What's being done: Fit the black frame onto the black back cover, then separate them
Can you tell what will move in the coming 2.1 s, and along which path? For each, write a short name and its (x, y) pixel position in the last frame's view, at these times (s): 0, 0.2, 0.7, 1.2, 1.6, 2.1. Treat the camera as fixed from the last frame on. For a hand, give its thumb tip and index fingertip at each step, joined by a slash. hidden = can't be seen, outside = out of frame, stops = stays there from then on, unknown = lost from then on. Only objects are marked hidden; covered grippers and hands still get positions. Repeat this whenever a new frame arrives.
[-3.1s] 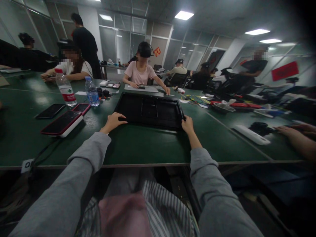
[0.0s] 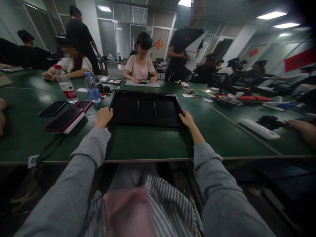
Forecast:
left hand: (112, 109)/(109, 112) (112, 109)/(110, 111) (112, 109)/(110, 112) (111, 108)/(108, 111) (99, 109)/(93, 105) (110, 110)/(110, 112)

